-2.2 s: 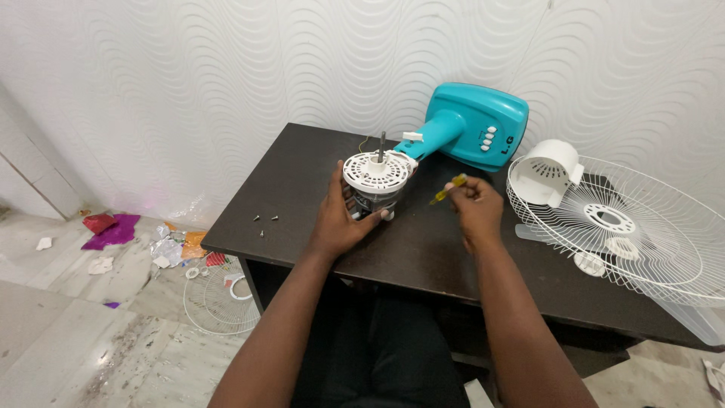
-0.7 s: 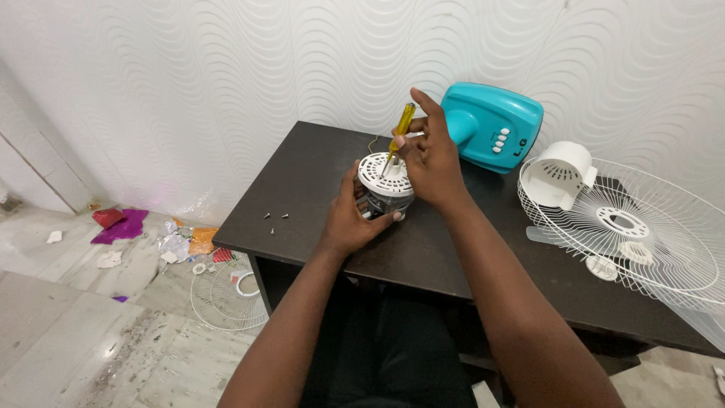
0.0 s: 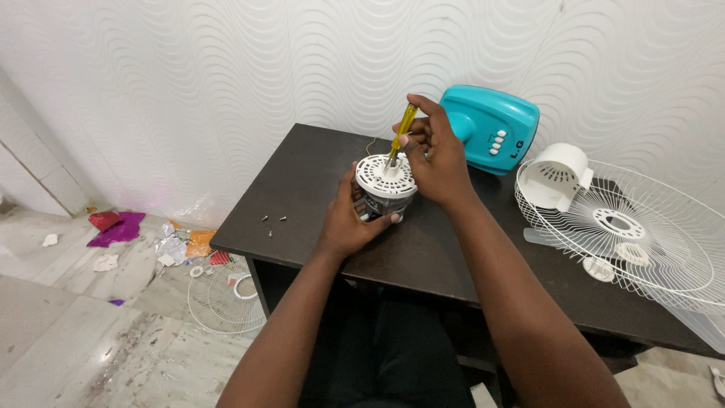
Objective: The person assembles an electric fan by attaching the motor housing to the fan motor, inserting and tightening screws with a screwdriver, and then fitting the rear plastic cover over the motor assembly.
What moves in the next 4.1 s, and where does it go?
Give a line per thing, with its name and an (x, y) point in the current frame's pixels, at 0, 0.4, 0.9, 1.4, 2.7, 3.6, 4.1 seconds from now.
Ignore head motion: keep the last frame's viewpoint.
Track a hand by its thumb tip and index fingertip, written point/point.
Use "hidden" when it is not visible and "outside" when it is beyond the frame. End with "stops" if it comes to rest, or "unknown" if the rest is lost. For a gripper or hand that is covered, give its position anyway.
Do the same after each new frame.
yellow screwdriver: (401, 133) (398, 133) (391, 134) (386, 141) stops
right hand: (400, 137)/(411, 97) (396, 141)/(406, 99) (387, 142)/(392, 100) (386, 121)/(383, 95) (388, 130)/(391, 101) (379, 131)/(383, 105) (390, 128)/(386, 101)

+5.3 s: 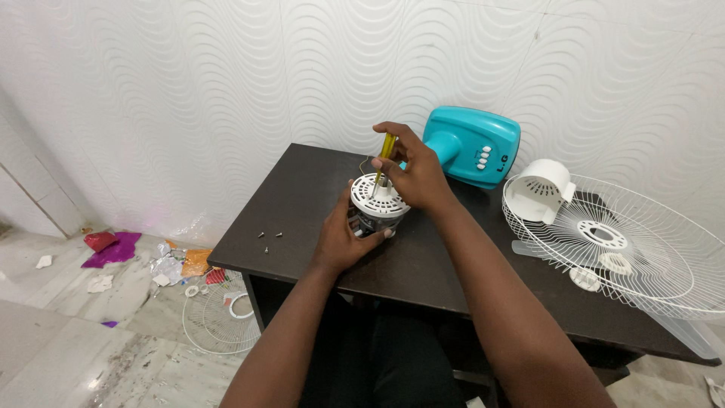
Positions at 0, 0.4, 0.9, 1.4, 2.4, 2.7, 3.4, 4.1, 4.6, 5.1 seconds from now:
yellow screwdriver: (384, 155) (382, 154) (383, 152) (414, 142) (433, 204) (421, 209) (416, 207) (414, 207) (414, 208) (430, 211)
teal fan body with motor: (444, 148) (441, 149) (434, 152) (444, 145) (431, 156) (430, 156) (430, 159) stops
left hand: (390, 233)/(353, 180) (390, 232)/(351, 179) (390, 233)/(349, 183) (384, 229)/(349, 179) (370, 233)/(360, 191) (368, 231)/(359, 189) (317, 222)/(311, 198) (299, 231)/(291, 227) (308, 229)/(308, 223) (319, 218)/(320, 211)
right hand: (372, 163)/(378, 127) (368, 162)/(376, 123) (373, 158)/(380, 155) (410, 142)/(402, 143) (416, 206)/(420, 210) (395, 218)/(409, 217) (385, 229)/(400, 211) (384, 228)/(400, 213) (390, 228)/(406, 221) (407, 221)/(418, 221)

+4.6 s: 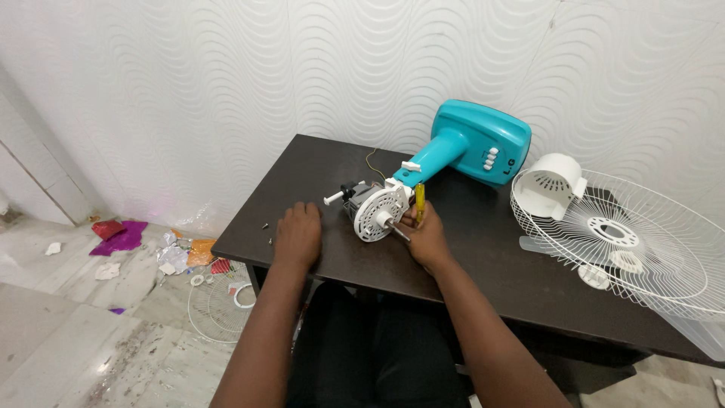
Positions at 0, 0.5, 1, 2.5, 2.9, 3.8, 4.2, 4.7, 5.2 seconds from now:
yellow screwdriver: (419, 202) (435, 205) (416, 222) (424, 210) (422, 208) (421, 202) (428, 204) stops
left hand: (312, 220)/(312, 215) (323, 210)/(324, 203) (376, 212)/(386, 196) (372, 217)/(369, 195) (353, 197)/(344, 202) (364, 186)/(378, 204) stops
right hand: (394, 221)/(411, 215) (412, 214)/(423, 215) (393, 217)/(399, 215) (406, 212)/(406, 215) (409, 210)/(409, 213) (412, 212)/(411, 213) (416, 205)/(421, 193) (415, 204)/(416, 204) (417, 204)/(418, 204)

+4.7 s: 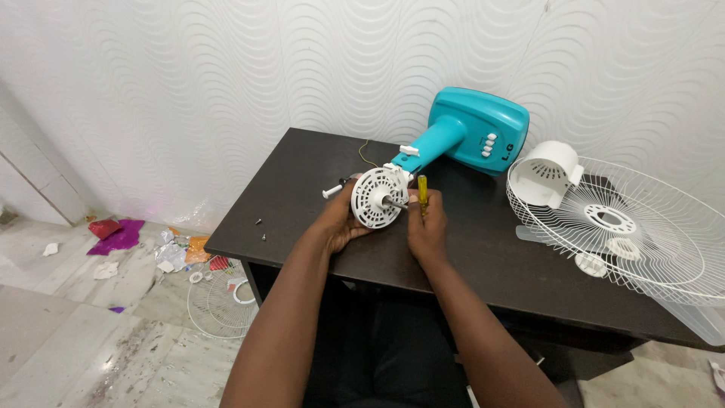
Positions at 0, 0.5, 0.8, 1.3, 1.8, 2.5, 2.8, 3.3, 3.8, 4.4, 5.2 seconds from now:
yellow screwdriver: (423, 195) (425, 195) (424, 193) (395, 181) (392, 178) (394, 175) (419, 165) (438, 207) (421, 213) (419, 212) (414, 203)
right hand: (412, 196)/(413, 196) (414, 196)/(415, 195) (412, 196)/(416, 193) (383, 192)/(384, 188) (381, 189)/(383, 187) (381, 188)/(388, 187) (412, 171)/(402, 180) (428, 203)/(436, 201) (411, 212)/(418, 206) (410, 214)/(415, 204) (403, 199)/(418, 203)

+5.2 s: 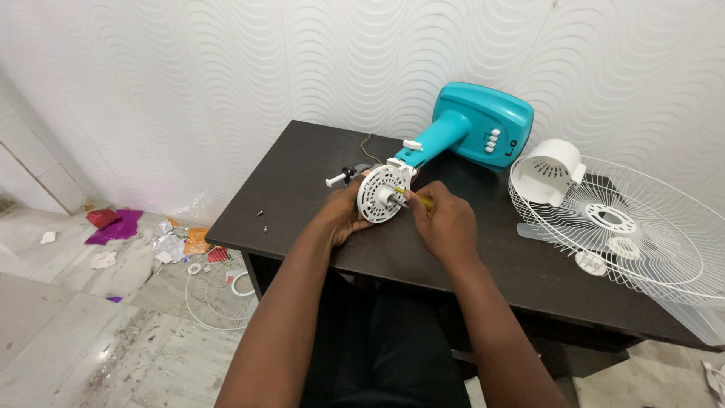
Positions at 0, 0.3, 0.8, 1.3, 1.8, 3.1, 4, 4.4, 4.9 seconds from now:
yellow screwdriver: (417, 198) (411, 195) (413, 194) (412, 197) (412, 197) (410, 200) (429, 205) (438, 202) (435, 202)
right hand: (406, 194)/(421, 198) (405, 197)/(419, 195) (406, 197)/(418, 187) (405, 198)/(419, 192) (406, 198)/(421, 194) (399, 198)/(415, 192) (412, 186)/(422, 211) (433, 192)/(420, 194) (437, 199)/(427, 196)

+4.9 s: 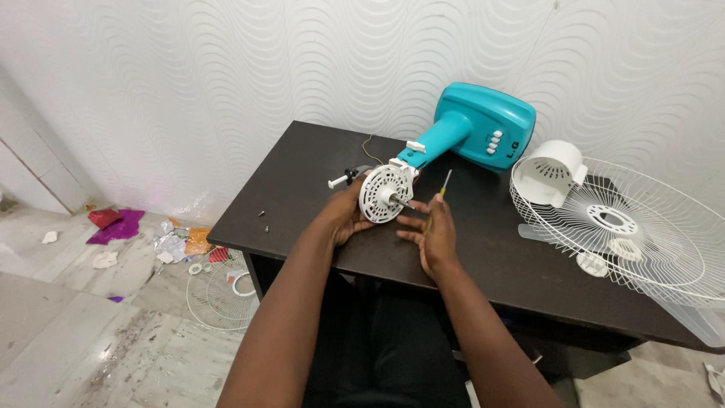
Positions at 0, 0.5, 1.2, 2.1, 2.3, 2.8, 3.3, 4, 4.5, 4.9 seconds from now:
yellow screwdriver: (437, 203) (421, 207) (416, 203) (407, 197) (413, 195) (420, 195) (414, 207) (411, 203) stops
left hand: (368, 172)/(381, 191) (368, 172)/(379, 192) (366, 173)/(378, 193) (367, 172)/(379, 193) (366, 170)/(378, 193) (363, 168)/(378, 191) (357, 170)/(371, 191) (366, 174)/(360, 203) (271, 210)/(249, 203) (303, 193)/(296, 195)
right hand: (439, 200)/(429, 198) (410, 202)/(416, 199) (408, 204)/(415, 194) (412, 194)/(416, 210) (420, 188)/(417, 205) (427, 196)/(408, 197) (387, 212)/(403, 208) (396, 199)/(404, 212) (395, 200)/(402, 213) (390, 202)/(402, 213)

